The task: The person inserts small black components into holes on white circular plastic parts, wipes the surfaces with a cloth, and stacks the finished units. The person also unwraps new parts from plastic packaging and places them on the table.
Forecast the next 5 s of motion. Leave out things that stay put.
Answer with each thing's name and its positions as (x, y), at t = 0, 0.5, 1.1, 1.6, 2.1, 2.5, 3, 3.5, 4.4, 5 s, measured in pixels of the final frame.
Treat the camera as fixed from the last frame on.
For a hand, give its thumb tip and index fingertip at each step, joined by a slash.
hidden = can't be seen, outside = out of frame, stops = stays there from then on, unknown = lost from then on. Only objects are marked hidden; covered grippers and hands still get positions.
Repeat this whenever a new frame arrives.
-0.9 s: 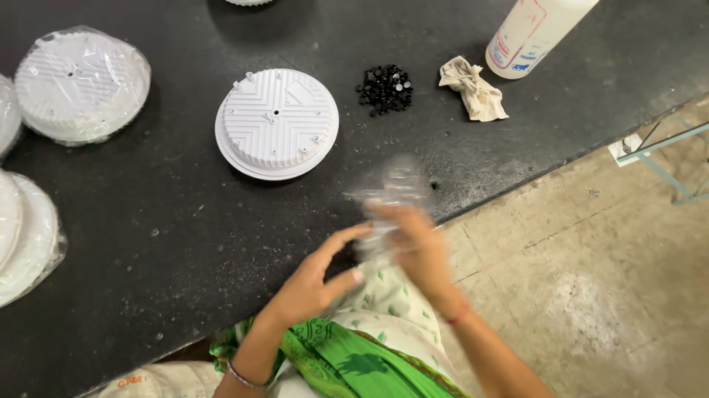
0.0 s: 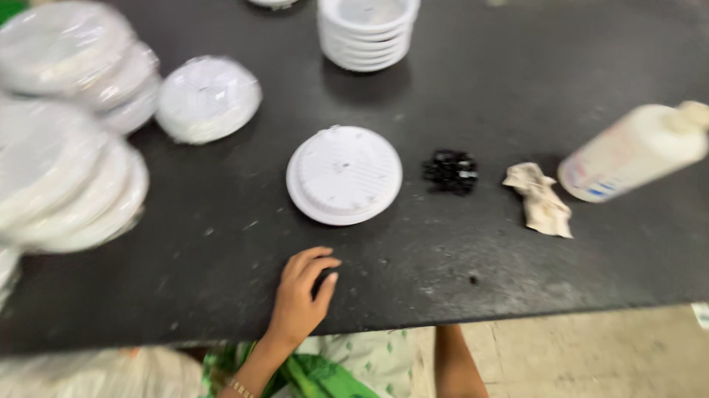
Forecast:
left hand: (332, 277)/(333, 263) (308, 234)/(306, 218) (287, 164)/(280, 153) (263, 173)/(261, 163) (263, 170)/(261, 160) (268, 168)/(267, 162) (268, 167)/(266, 161) (265, 167)/(264, 159) (262, 170)/(263, 164) (268, 171)/(267, 165)
right hand: (433, 270)/(435, 262) (527, 294)/(537, 289) (537, 260)/(554, 255) (482, 257)/(490, 255) (365, 358)/(372, 354) (365, 320)/(370, 315) (356, 349)/(367, 339) (380, 355)/(386, 341) (336, 299)/(342, 284) (378, 294)/(395, 290)

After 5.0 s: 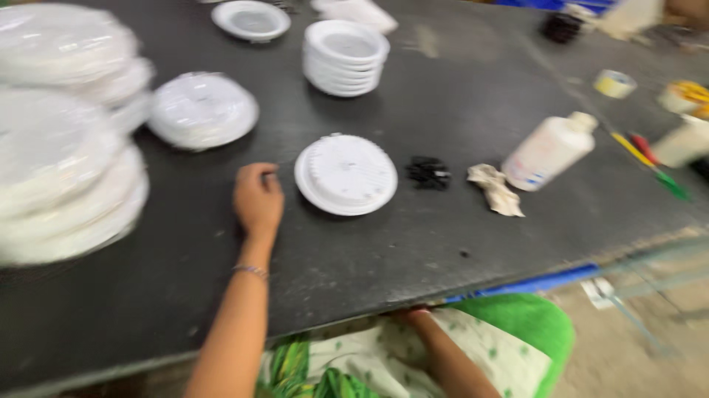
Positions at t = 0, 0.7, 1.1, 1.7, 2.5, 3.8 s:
white ribbed circular plastic part: (346, 174) (346, 174) (346, 174) (346, 174) (346, 174) (348, 120)
left hand: (270, 176)/(270, 169) (284, 170)/(284, 163) (288, 162)/(286, 156) (295, 163)/(294, 156) (303, 165)/(290, 152) (350, 159)/(355, 133)
right hand: (372, 294)/(383, 292) (377, 338)/(406, 342) (342, 310)/(355, 300) (336, 293)/(345, 286) (335, 325)/(333, 319) (388, 343)/(375, 326)

